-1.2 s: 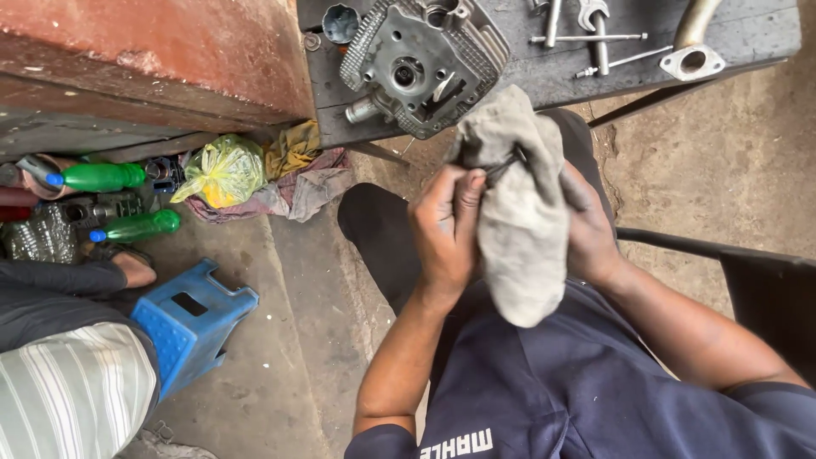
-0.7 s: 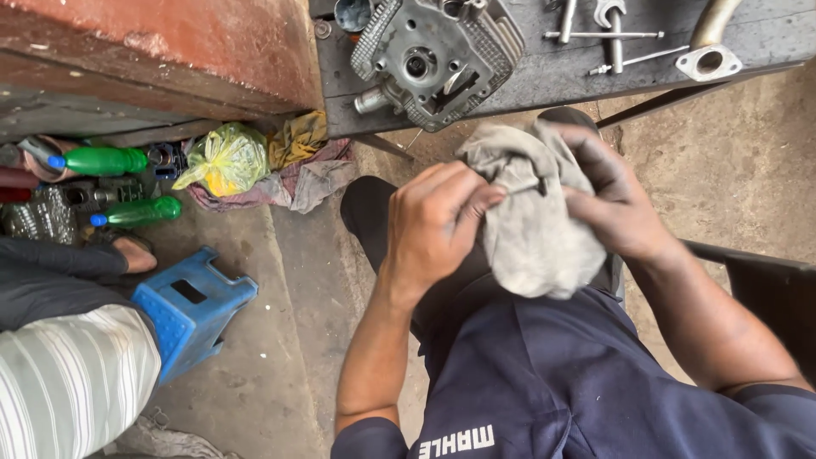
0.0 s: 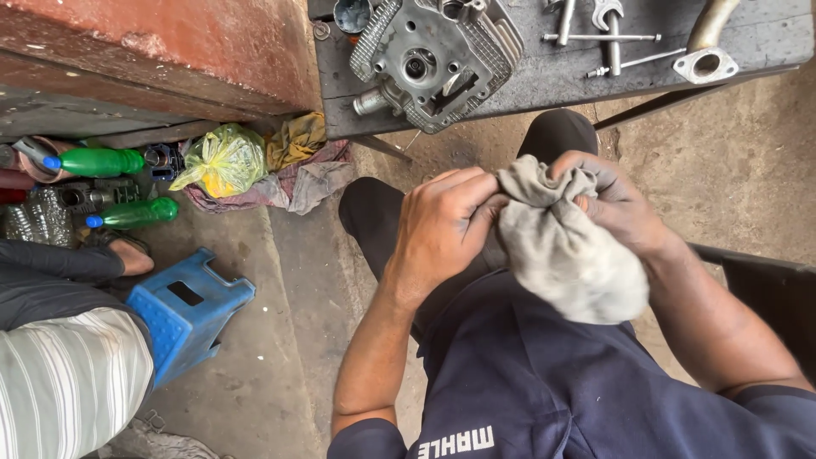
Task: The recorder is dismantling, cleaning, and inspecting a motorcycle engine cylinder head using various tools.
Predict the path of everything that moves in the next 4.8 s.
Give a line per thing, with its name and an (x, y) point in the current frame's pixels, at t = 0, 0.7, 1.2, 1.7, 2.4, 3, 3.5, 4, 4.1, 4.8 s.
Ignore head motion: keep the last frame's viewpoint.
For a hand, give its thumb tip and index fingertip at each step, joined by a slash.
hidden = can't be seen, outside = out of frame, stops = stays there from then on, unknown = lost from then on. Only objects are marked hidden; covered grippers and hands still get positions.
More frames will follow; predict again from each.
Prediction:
grey cloth rag: (567, 242) (608, 246) (579, 205) (577, 200) (578, 192) (574, 240) (530, 146) (489, 134) (489, 142) (535, 147)
finned metal cylinder head: (431, 59) (431, 59) (431, 59) (431, 59) (431, 59) (431, 59) (431, 59) (433, 47) (435, 52) (488, 46)
small steel engine valve: hidden (541, 224) hidden hidden hidden (519, 177) (426, 143) (409, 122) (398, 118) hidden
left hand: (506, 196)/(502, 187) (538, 227)/(522, 212) (543, 202)/(543, 200) (536, 227)/(522, 234) (549, 234)/(538, 220) (528, 196)/(536, 183) (420, 138)/(416, 121) (405, 116)/(375, 99) (405, 111)/(377, 100) (501, 41)/(492, 30)
right hand: (579, 200)/(552, 182) (605, 194)/(577, 183) (603, 194)/(592, 172) (623, 204)/(602, 164) (608, 186)/(584, 167) (546, 194)/(528, 191) (533, 132)/(551, 62) (482, 63)/(496, 34) (486, 66)/(498, 45) (563, 59)/(543, 67)

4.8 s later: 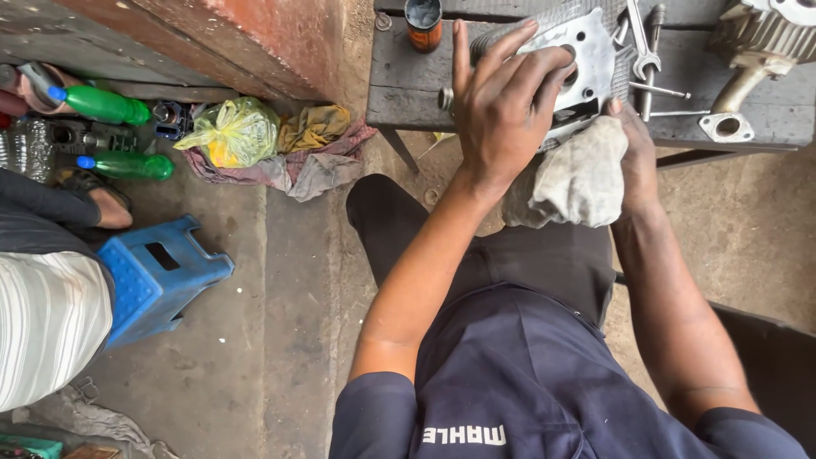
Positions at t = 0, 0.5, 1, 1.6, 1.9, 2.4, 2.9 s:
grey cloth rag: (571, 176) (575, 180) (580, 186) (534, 176) (537, 146) (595, 92) (577, 91)
finned metal cylinder head: (548, 70) (554, 71) (561, 72) (514, 66) (506, 45) (502, 57) (497, 51)
left hand: (570, 68)/(566, 55) (569, 90)/(568, 82) (596, 145)/(572, 82) (529, 141)/(497, 77) (508, 120)/(471, 56) (516, 144)/(471, 75) (492, 165)/(462, 119)
right hand: (618, 97)/(595, 101) (621, 103)/(598, 106) (622, 110)/(600, 102) (549, 101)/(562, 74) (534, 75)/(560, 30) (641, 36)/outside (610, 53)/(629, 33)

